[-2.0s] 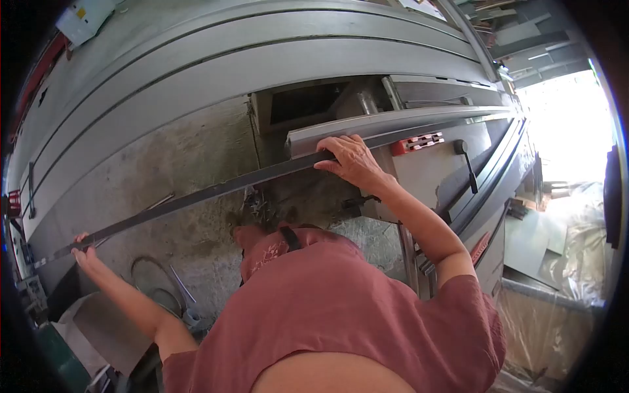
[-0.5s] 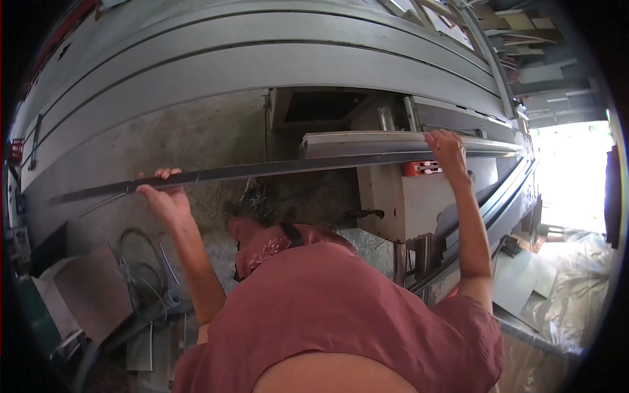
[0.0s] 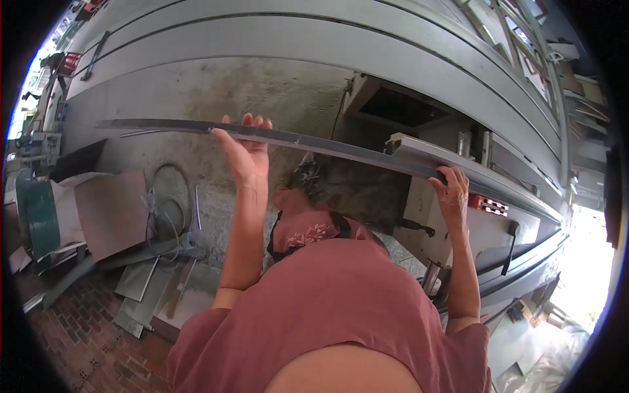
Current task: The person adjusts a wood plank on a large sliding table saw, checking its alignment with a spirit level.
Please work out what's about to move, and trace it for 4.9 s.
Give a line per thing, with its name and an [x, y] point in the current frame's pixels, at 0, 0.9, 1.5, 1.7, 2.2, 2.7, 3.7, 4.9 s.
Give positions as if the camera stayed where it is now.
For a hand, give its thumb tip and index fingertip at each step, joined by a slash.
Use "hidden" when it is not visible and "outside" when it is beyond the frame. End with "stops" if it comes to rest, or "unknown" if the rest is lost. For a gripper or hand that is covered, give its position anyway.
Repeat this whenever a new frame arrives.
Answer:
long dark grey wood strip: [359, 154] [400, 163] [453, 178] [459, 178] [492, 192] [513, 201] [521, 210] [540, 244]
left hand: [204, 133]/[223, 117] [108, 128]/[100, 120] [106, 113]/[112, 112] [112, 111]/[117, 114] [141, 118]/[145, 118] [173, 134]/[174, 133] [224, 141]/[225, 135] [402, 190]/[395, 164]
right hand: [430, 180]/[440, 170] [433, 181]/[444, 171] [471, 176]/[472, 181] [485, 181]/[486, 188] [517, 195]/[514, 200] [529, 202]/[526, 208] [528, 208]/[532, 199] unknown

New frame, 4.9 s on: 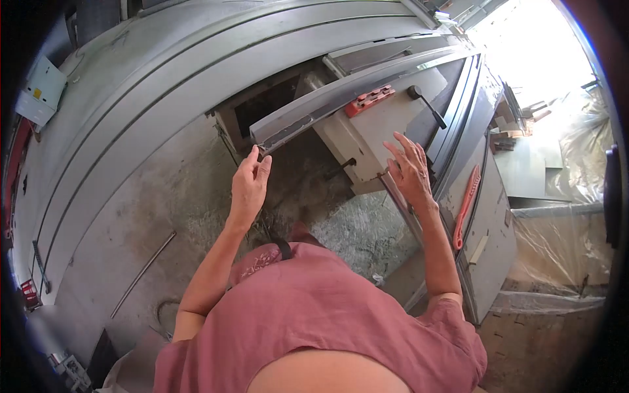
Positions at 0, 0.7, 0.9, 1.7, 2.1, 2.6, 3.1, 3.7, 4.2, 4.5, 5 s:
long dark grey wood strip: [408, 72] [422, 64] [425, 63] [435, 62] [440, 61] [453, 61] [477, 93] [463, 104] stops
long dark grey wood strip: [470, 123] [470, 123] [470, 123] [470, 123] [470, 123] [470, 123] [470, 123] [470, 123] [506, 151] [543, 257] [404, 117]
left hand: [269, 158]/[255, 148] [322, 119]/[307, 117] [335, 105]/[323, 108] [385, 68]/[368, 92] [405, 65]/[391, 85] [423, 69]/[411, 87] [397, 67]/[387, 78] [327, 111]/[330, 117] [239, 181]/[265, 172] [312, 198]/[334, 193] [286, 153]/[298, 129]

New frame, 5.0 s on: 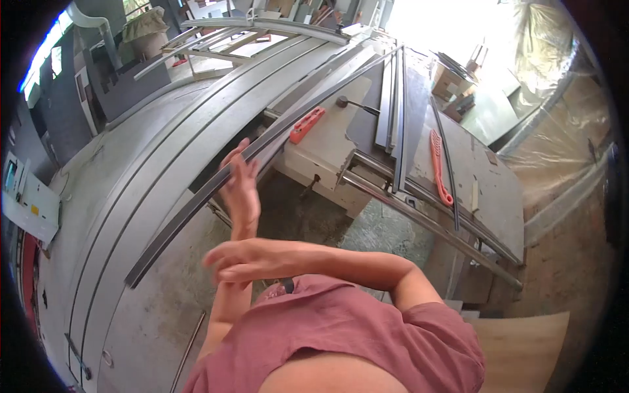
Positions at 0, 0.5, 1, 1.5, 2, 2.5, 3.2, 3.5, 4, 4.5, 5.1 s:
long dark grey wood strip: [300, 111] [254, 191] [211, 245] [210, 233] [183, 252] [173, 263] [180, 272] [180, 274] [172, 270] [166, 265] [174, 256]
left hand: [233, 158]/[238, 147] [85, 369]/[79, 338] [162, 311]/[164, 272] [111, 368]/[115, 356] [120, 385]/[116, 372] outside/[112, 382] outside outside outside/[103, 383] [97, 374]/[96, 364] [97, 366]/[98, 357]
right hand: [223, 278]/[212, 266] [348, 118]/[344, 94] [285, 169]/[270, 163] [262, 198]/[252, 173] [194, 242]/[191, 224] [179, 261]/[177, 244] [199, 232]/[210, 223] [194, 243]/[208, 231] [188, 243]/[195, 230] [187, 236]/[195, 226] [210, 192]/[226, 188]

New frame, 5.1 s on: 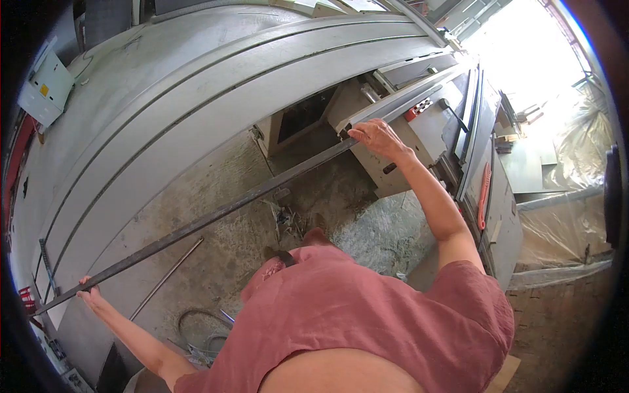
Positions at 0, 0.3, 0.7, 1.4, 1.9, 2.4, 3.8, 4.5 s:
long dark grey wood strip: [270, 185] [294, 168] [311, 161] [342, 143] [348, 148] [321, 165] [353, 145] [386, 121]
left hand: [75, 293]/[79, 281] [86, 287]/[89, 272] [102, 289]/[106, 270] [130, 276]/[138, 255] [175, 272]/[178, 247] [201, 253]/[201, 227] [110, 305]/[114, 296] [168, 254]/[173, 245]
right hand: [350, 132]/[358, 134] [373, 115]/[379, 121] [388, 106]/[391, 111] [414, 88]/[418, 97] [421, 85]/[425, 93] [360, 145]/[352, 126] [361, 143]/[361, 136] [404, 102]/[407, 106]

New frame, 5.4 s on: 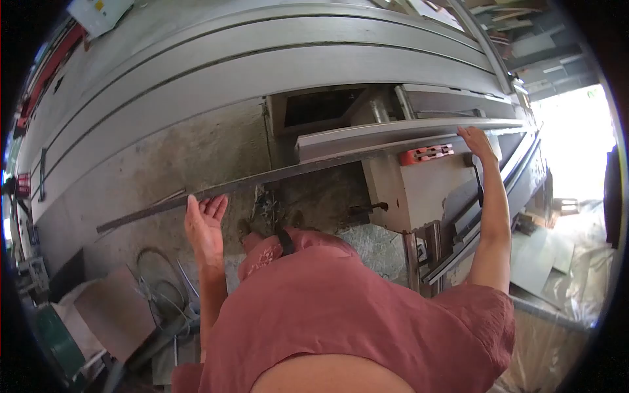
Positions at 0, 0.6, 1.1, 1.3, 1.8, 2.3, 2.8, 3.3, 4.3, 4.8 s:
long dark grey wood strip: [364, 153] [329, 161] [364, 155] [408, 146] [438, 140] [462, 134] [473, 136] [482, 137] [501, 132] [506, 134]
left hand: [188, 198]/[202, 193] [209, 192]/[226, 191] [101, 239]/[103, 226] [101, 236]/[107, 221] [161, 215]/[172, 202] [255, 193]/[260, 183] [346, 171]/[340, 156] [399, 166]/[392, 145] [452, 159]/[439, 139] [465, 161]/[458, 140]
right hand: [459, 128]/[462, 135] [318, 175]/[318, 157] [323, 169]/[325, 155] [342, 164]/[345, 154] [417, 138]/[418, 142] [456, 128]/[455, 136] [481, 131]/[480, 135] [490, 134]/[490, 133] [458, 143]/[456, 133] [464, 148]/[463, 138]

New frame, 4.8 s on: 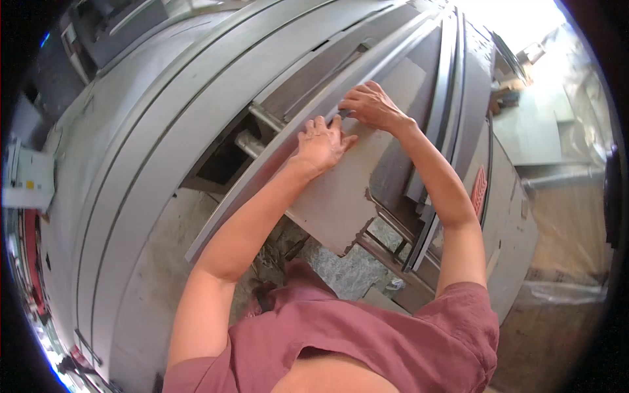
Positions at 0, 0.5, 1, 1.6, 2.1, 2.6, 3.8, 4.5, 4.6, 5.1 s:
long dark grey wood strip: [405, 47] [464, 66] [457, 99] [454, 94] stops
long dark grey wood strip: [459, 113] [459, 113] [459, 113] [458, 126] [459, 123] [358, 240] [208, 297] [165, 320] [161, 321] [178, 314]
left hand: [355, 139]/[335, 117] [216, 224]/[215, 196] [165, 285]/[162, 253] [160, 351]/[154, 324] [180, 384]/[176, 369] [277, 347]/[283, 320] outside [129, 388]/[122, 378] [128, 391]/[122, 382] outside/[132, 385]
right hand: [352, 117]/[342, 106] [465, 142]/[458, 133] [437, 207]/[429, 199] [417, 245]/[437, 237] [430, 235]/[429, 238] outside/[234, 392] [362, 209]/[350, 209] [147, 355]/[144, 356] [146, 353]/[143, 355] [154, 378]/[140, 372]

